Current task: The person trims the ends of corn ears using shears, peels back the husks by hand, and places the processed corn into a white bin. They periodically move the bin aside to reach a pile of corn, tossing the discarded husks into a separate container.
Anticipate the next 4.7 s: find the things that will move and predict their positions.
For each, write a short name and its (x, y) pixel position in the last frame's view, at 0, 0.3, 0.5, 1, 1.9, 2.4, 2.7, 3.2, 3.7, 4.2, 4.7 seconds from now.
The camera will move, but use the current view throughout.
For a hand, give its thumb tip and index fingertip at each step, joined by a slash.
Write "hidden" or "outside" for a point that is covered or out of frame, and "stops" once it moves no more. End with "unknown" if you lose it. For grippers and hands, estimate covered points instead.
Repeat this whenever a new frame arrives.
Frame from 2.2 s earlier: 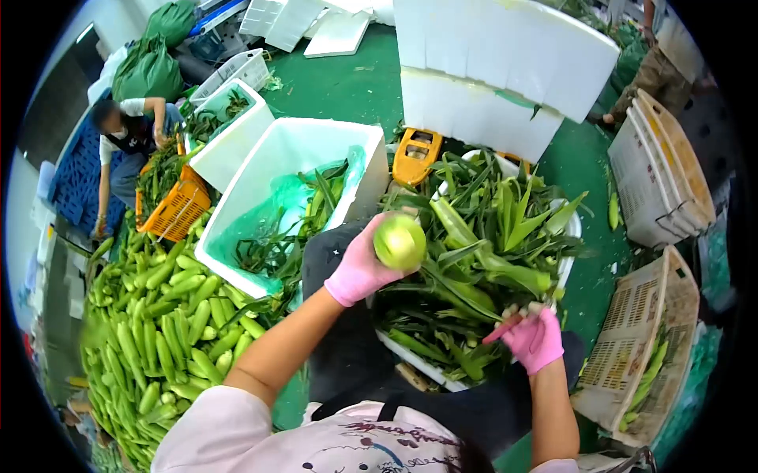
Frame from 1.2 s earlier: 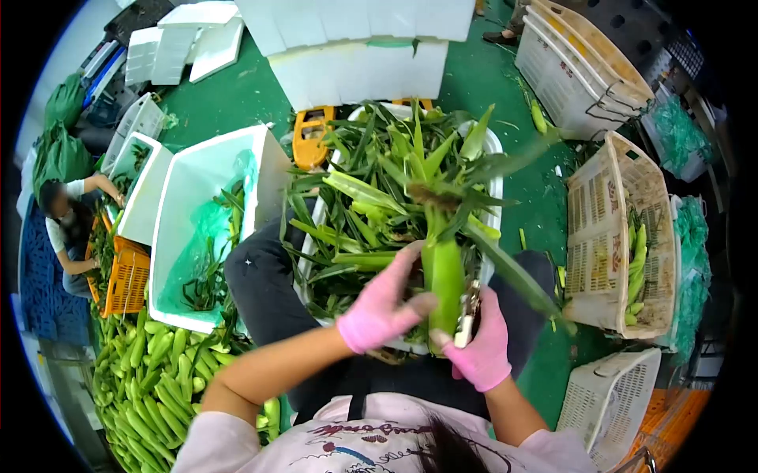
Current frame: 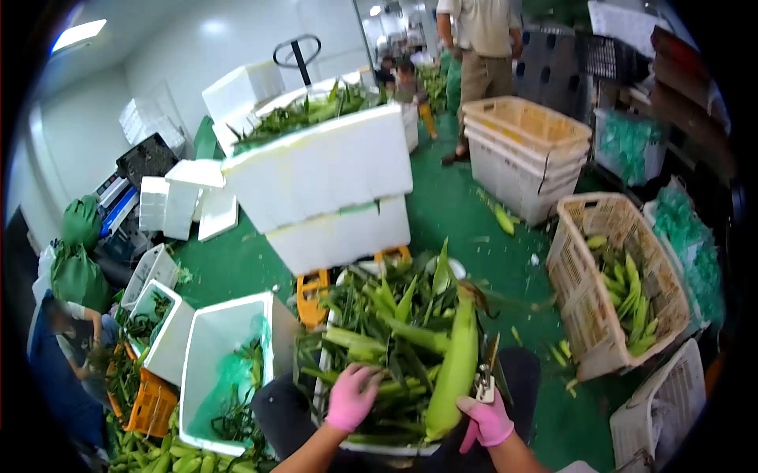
pruning shears with pink handles: (486, 385) (435, 416) (428, 417) (436, 397) (396, 400) (408, 411) (455, 439) (463, 440) (369, 433) (344, 466) (367, 445)
ear of corn in green husk: (456, 367) (388, 404) (380, 408) (358, 428) (365, 418) (367, 429) (362, 449) (347, 443) (336, 460) hidden hidden
left hand: (379, 381)/(380, 372) (390, 399)/(397, 390) (389, 422)/(387, 402) (350, 425)/(382, 417) (364, 430)/(360, 401) (386, 453)/(384, 416) (359, 465)/(383, 426) outside/(363, 423) outside/(331, 437) unknown
right hand: (456, 403)/(457, 375) (418, 443)/(425, 404) (420, 444)/(422, 405) (428, 422)/(419, 411) (382, 423)/(380, 407) (387, 431)/(382, 411) (412, 459)/(397, 455) outside/(447, 466) (348, 457)/(348, 422) outside/(321, 461) (342, 463)/(355, 448)

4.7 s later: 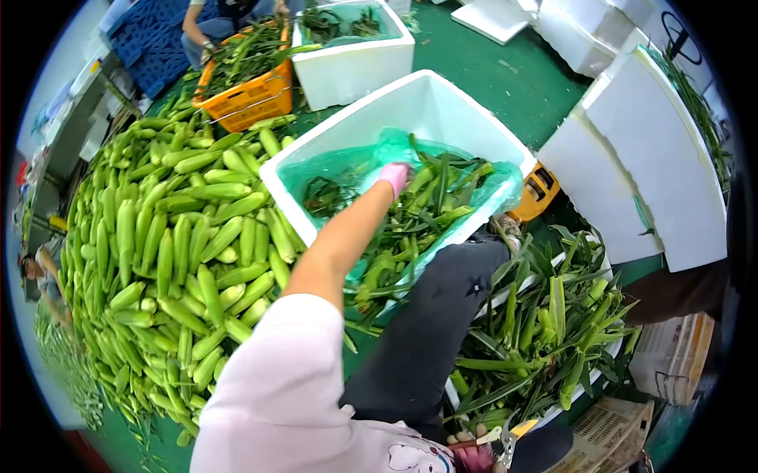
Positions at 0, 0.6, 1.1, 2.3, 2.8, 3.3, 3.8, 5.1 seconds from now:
pruning shears with pink handles: (500, 440) (505, 430) (553, 444) (572, 416) (544, 461) (529, 451) (573, 420) (534, 459)
ear of corn in green husk: hidden (422, 212) (624, 302) (557, 377) (545, 436) (538, 416) (518, 350) (524, 435)
left hand: (402, 174)/(404, 173) (408, 215)/(405, 221) (617, 330)/(603, 303) (546, 407)/(560, 361) (529, 434)/(549, 442) (532, 417)/(537, 396) (535, 299)/(541, 321) (520, 454)/(516, 442)
right hand: (465, 435)/(470, 411) (488, 437)/(488, 413) (537, 460)/(554, 417) (580, 419)/(571, 410) (538, 467)/(534, 447) (520, 452)/(532, 430) (559, 423)/(567, 415) outside/(521, 452)

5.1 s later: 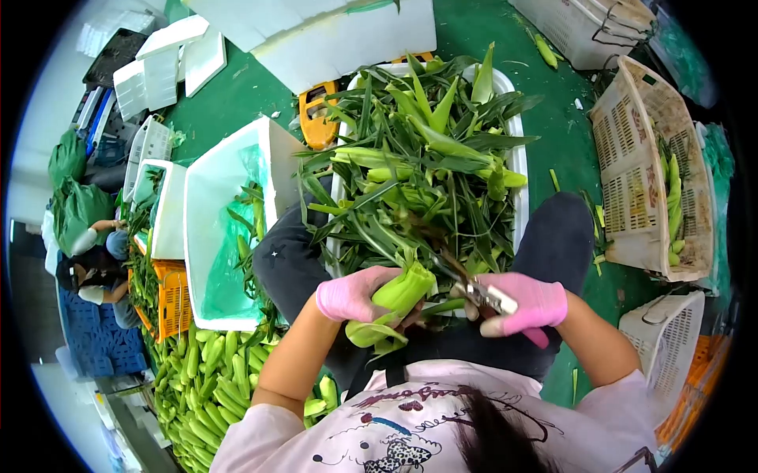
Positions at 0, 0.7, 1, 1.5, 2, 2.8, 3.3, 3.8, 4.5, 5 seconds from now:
pruning shears with pink handles: (483, 293) (496, 262) (497, 252) (545, 324) (553, 378) (568, 151) (436, 141) (476, 100) (422, 289) (424, 210)
ear of corn in green husk: (393, 302) (429, 287) (431, 283) (437, 284) (419, 268) hidden hidden hidden hidden hidden
ear of corn in green husk: hidden hidden hidden hidden hidden hidden hidden hidden (247, 206) (267, 166)
left hand: (396, 327)/(419, 306) (438, 308)/(431, 268) (447, 309)/(428, 253) (391, 267)/(456, 267) (375, 232)/(435, 238) (453, 171)/(442, 130) (428, 183)/(414, 150) (300, 155)/(316, 121) (243, 203)/(251, 205) (276, 231)/(250, 189)
right hand: (482, 332)/(459, 302) (482, 286)/(472, 264) (468, 286)/(462, 262) (497, 354)/(503, 317) (500, 402)/(497, 373) (551, 156)/(558, 139) (433, 153)/(441, 127) (477, 100)/(473, 107) (402, 268)/(413, 261) (406, 260)/(419, 201)

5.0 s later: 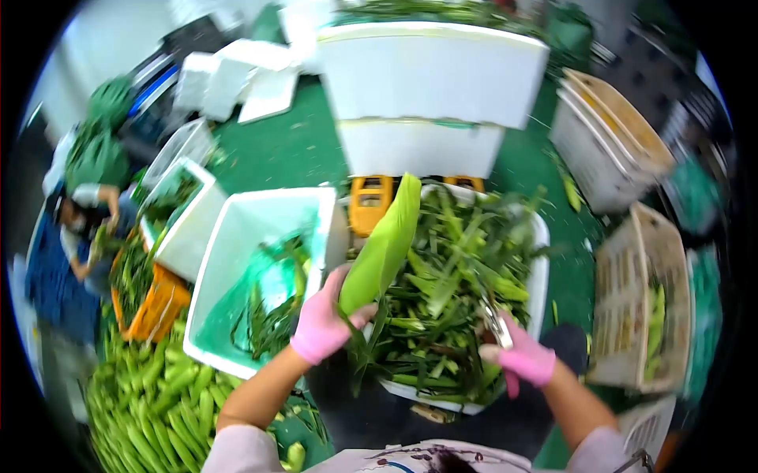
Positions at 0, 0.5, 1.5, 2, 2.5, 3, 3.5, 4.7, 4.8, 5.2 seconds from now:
pruning shears with pink handles: (496, 325) (510, 354) (497, 374) (506, 385) (517, 373) (525, 365) (537, 436) (487, 388) (476, 398) (511, 429)
ear of corn in green husk: (379, 254) (463, 344) (442, 393) (459, 370) (458, 389) (474, 374) (452, 364) (437, 364) (432, 363) (440, 365)
left hand: (371, 312)/(352, 266) (432, 388)/(440, 343) (440, 357)/(457, 334) (463, 374)/(463, 362) (466, 403)/(468, 385) (467, 400)/(467, 353) (417, 352)/(456, 340) (437, 377)/(430, 343) (440, 380)/(420, 345) (417, 362)/(454, 351)
right hand: (484, 358)/(486, 317) (512, 377)/(506, 350) (479, 394)/(470, 383) (493, 410)/(495, 370) (507, 395)/(497, 387) (504, 380)/(496, 368) (498, 461)/(505, 445) (456, 401)/(469, 369) (448, 398)/(465, 373) (475, 426)/(487, 418)

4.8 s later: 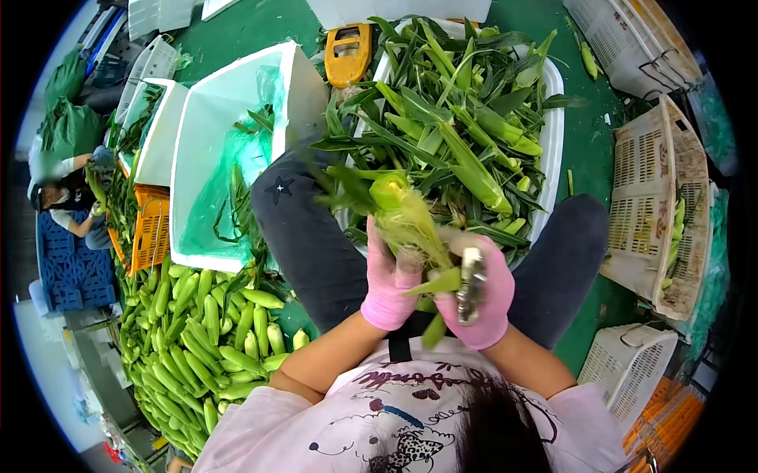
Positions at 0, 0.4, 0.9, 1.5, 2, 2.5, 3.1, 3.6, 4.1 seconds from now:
pruning shears with pink handles: (470, 286) (518, 341) (542, 329) (462, 321) (412, 313) (452, 289) (467, 176) (524, 204) (534, 226)
ear of corn in green husk: (405, 227) (415, 230) (430, 227) (310, 352) (157, 407) hidden hidden hidden hidden
ear of corn in green husk: hidden hidden hidden hidden hidden (287, 149) (276, 75) (469, 185) (423, 230)
left hand: (415, 254)/(392, 200) (371, 224)/(437, 208) (431, 238)/(450, 200) (334, 371)/(296, 339) (151, 391)/(152, 381) (277, 147)/(277, 152) (274, 142)/(266, 102) (438, 249)/(437, 185) (413, 313)/(443, 262)
right hand: (430, 283)/(453, 245) (469, 326)/(486, 318) (513, 338)/(513, 319) (371, 256)/(366, 237) (402, 319)/(393, 303) (438, 300)/(429, 287) (456, 222)/(447, 168) (525, 235)/(522, 190) (524, 266)/(502, 248)

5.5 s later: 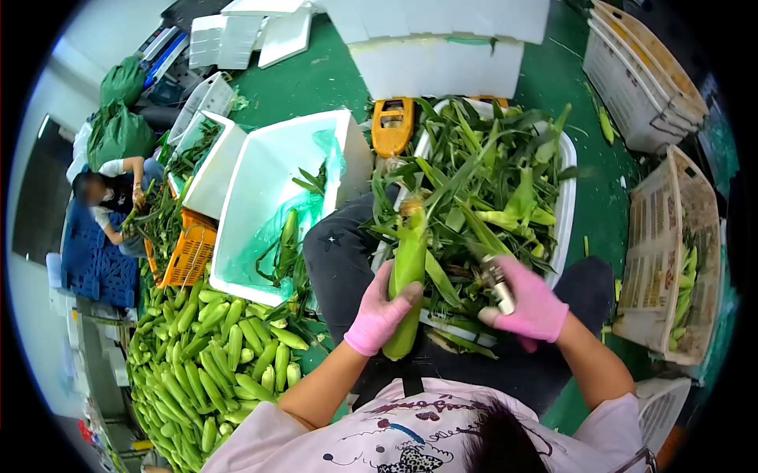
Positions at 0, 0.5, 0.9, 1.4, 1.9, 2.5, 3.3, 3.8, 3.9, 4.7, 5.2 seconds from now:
pruning shears with pink handles: (497, 284) (497, 334) (489, 341) (467, 343) (457, 329) (471, 322) (560, 267) (504, 332) (501, 313) (567, 231) (603, 265)
ear of corn in green husk: (406, 284) (424, 334) (442, 310) (237, 351) hidden hidden hidden hidden hidden hidden hidden
ear of corn in green husk: hidden hidden hidden (283, 239) (283, 239) (274, 209) (509, 235) (522, 372) (516, 360) (528, 230) (583, 242)
left hand: (419, 287)/(415, 264) (432, 340)/(458, 326) (441, 327)/(455, 291) (211, 329)/(236, 321) (205, 258)/(209, 253) (264, 203)/(278, 204) (504, 282)/(501, 249) (484, 372)/(502, 359) (487, 357)/(504, 355) (499, 209)/(494, 211) (541, 289)/(549, 225)
right hand: (491, 310)/(494, 261) (492, 357)/(486, 332) (476, 374)/(470, 345) (443, 354)/(446, 332) (431, 338)/(437, 327) (446, 337)/(446, 327) (561, 296)/(554, 237) (520, 346)/(507, 324) (517, 325)/(510, 304) (538, 245)/(557, 213) (585, 269)/(607, 245)

